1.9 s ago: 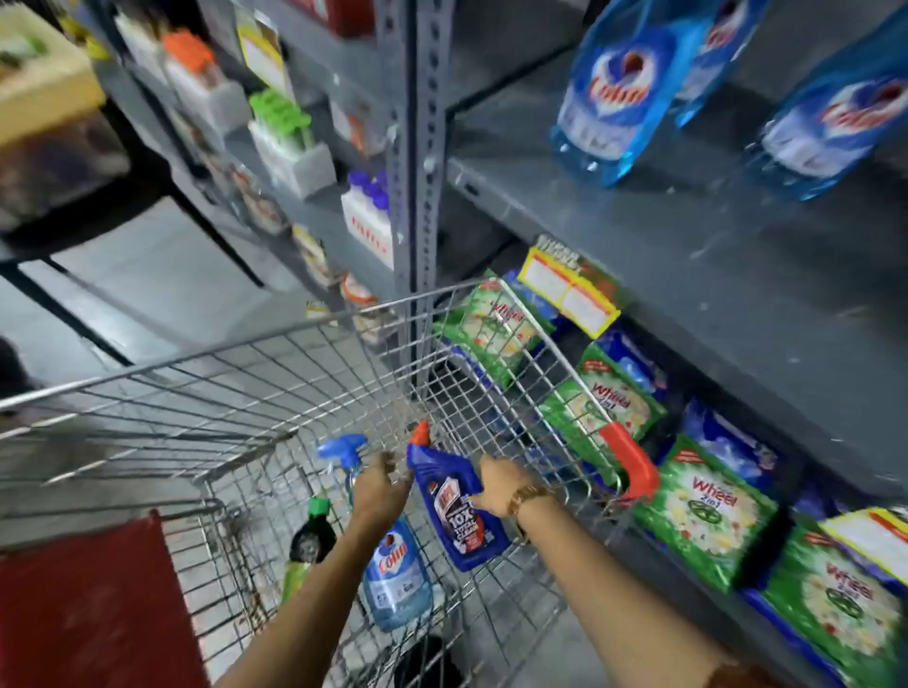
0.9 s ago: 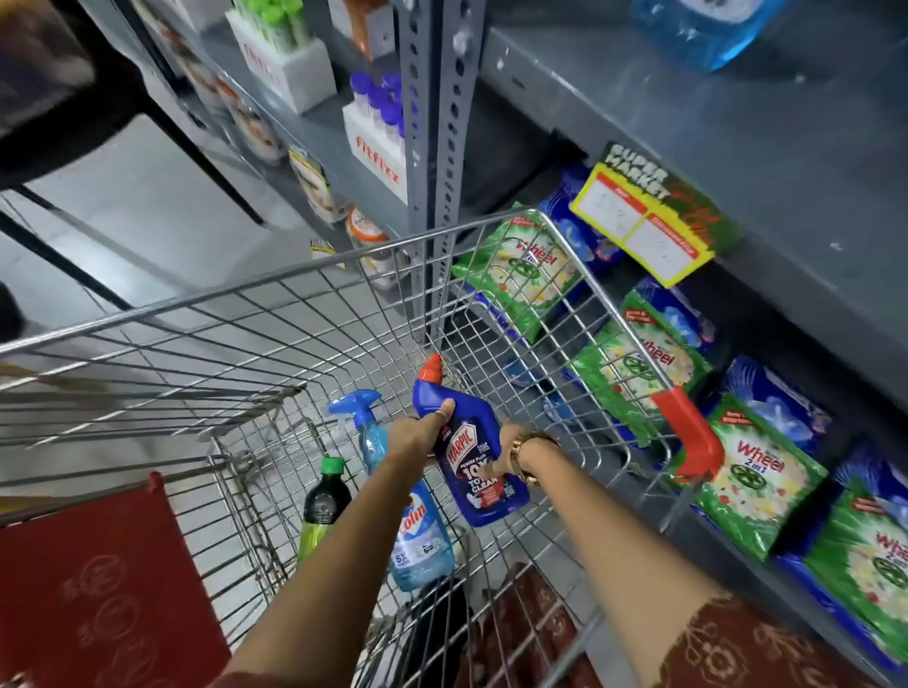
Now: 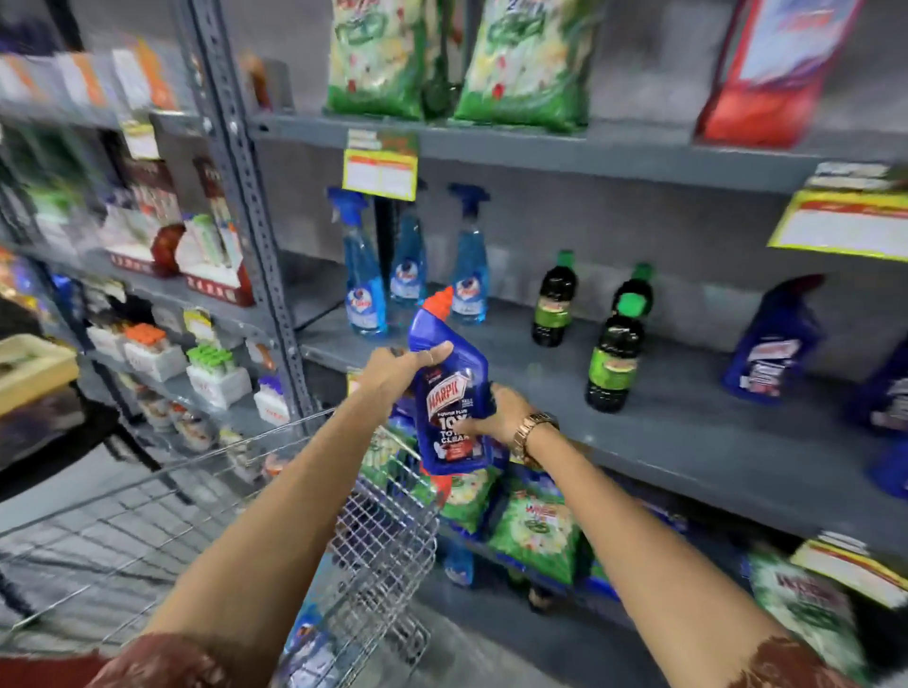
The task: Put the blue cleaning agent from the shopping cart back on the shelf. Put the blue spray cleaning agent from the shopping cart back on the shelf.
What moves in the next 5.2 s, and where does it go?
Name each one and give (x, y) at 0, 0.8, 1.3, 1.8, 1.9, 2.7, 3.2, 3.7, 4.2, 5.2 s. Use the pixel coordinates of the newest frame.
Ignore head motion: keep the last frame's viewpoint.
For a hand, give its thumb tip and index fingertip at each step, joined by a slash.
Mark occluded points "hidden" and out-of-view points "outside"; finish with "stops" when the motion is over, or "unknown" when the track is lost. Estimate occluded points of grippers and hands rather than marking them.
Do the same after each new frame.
dark blue Harpic bottle: (450, 390) (729, 389) (769, 387) stops
light blue Colin spray bottle: (308, 645) (308, 645) (308, 645) (308, 645) (308, 645) (308, 645) (301, 628) (312, 640) (303, 593) (414, 384)
left hand: (458, 347)/(441, 362) (751, 365)/(715, 369) (793, 371)/(755, 362) (663, 355)/(664, 361) (611, 356)/(611, 362) (273, 497)/(270, 503) (282, 583)/(279, 605) (285, 595)/(281, 621) (278, 550)/(283, 572) (412, 318)/(393, 337)
right hand: (461, 429)/(474, 404) (720, 429)/(747, 407) (754, 429)/(789, 409) (696, 441)/(722, 432) (652, 443)/(672, 431) (314, 519)/(319, 511) (312, 627)/(328, 608) (322, 662)/(348, 650) (314, 624)/(339, 609) (425, 440)/(439, 410)

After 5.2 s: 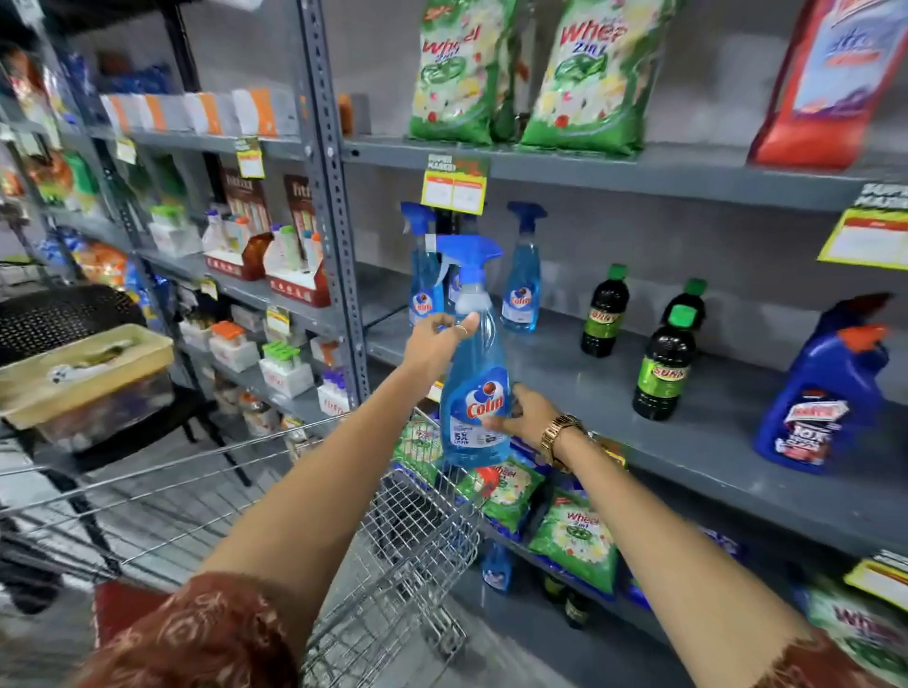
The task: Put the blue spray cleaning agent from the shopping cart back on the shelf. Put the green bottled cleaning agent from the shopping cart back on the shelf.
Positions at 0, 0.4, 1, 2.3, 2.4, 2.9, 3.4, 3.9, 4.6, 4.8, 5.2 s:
light blue Colin spray bottle: (475, 372) (503, 345) (493, 291) (500, 268) stops
green-capped dark Sunny bottle: (292, 646) (292, 646) (292, 646) (292, 646) (292, 646) (292, 646) (288, 655) (295, 612) (377, 440) (430, 393) (515, 359)
left hand: (476, 315)/(459, 331) (500, 299)/(489, 311) (493, 280)/(491, 282) (340, 408)/(339, 413) (312, 436)/(314, 440) (248, 571)/(254, 576) (305, 594)/(296, 615) (292, 567)/(291, 570) (375, 382)/(374, 395) (432, 330)/(434, 341) (520, 298)/(521, 311)
right hand: (480, 425)/(492, 401) (503, 392)/(519, 383) (502, 345)/(515, 343) (387, 456)/(397, 441) (365, 478)/(375, 464) (292, 595)/(320, 578) (283, 684)/(313, 683) (287, 659)/(307, 647) (365, 483)/(378, 461) (409, 431)/(431, 410) (486, 399)/(512, 378)

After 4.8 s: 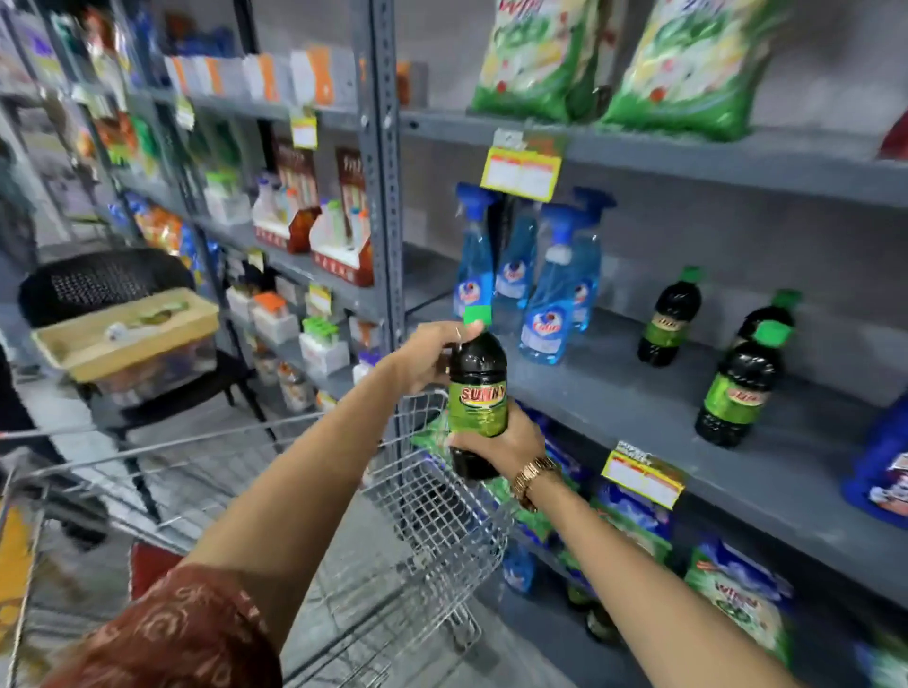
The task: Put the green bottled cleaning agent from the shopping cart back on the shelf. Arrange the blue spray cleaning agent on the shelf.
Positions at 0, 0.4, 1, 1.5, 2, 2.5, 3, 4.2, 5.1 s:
green-capped dark Sunny bottle: (478, 396) (579, 370) (632, 357) (648, 350) stops
left hand: (485, 327)/(486, 340) (591, 300)/(591, 316) (649, 322)/(657, 311) (659, 324)/(670, 312) (603, 301)/(603, 300) (505, 301)/(499, 299) (498, 323)/(460, 299) (494, 321)/(455, 311) (644, 396)/(620, 358)
right hand: (452, 436)/(477, 414) (542, 412)/(571, 389) (593, 386)/(626, 375) (609, 381)/(647, 370) (615, 382)/(640, 383) (545, 359)/(565, 349) (529, 347)/(558, 335) (544, 374)/(569, 349) (710, 414)/(757, 417)

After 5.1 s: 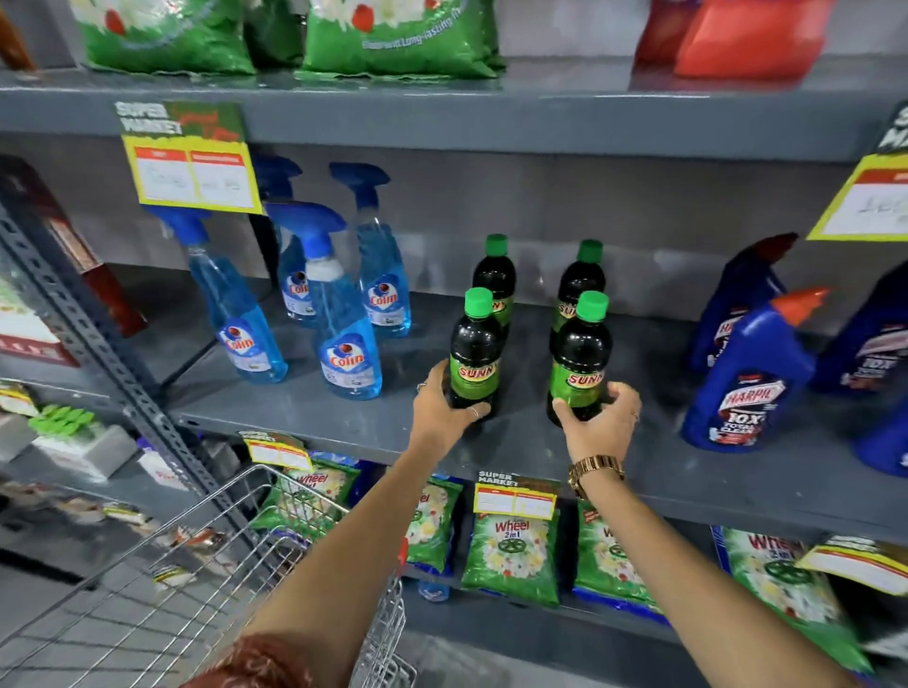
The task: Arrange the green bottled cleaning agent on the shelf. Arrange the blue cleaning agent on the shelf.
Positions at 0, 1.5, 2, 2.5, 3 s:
dark blue Harpic bottle: (746, 377) (746, 377) (746, 377) (741, 367) (768, 364)
dark blue Harpic bottle: (888, 433) (888, 433) outside outside outside
left hand: (488, 407)/(452, 366) (563, 393)/(553, 388) (724, 427)/(679, 389) (786, 433)/(685, 381) (810, 433)/(715, 383)
right hand: (557, 404)/(598, 392) (719, 441)/(730, 429) (856, 449)/outside (857, 440)/outside (858, 441)/outside

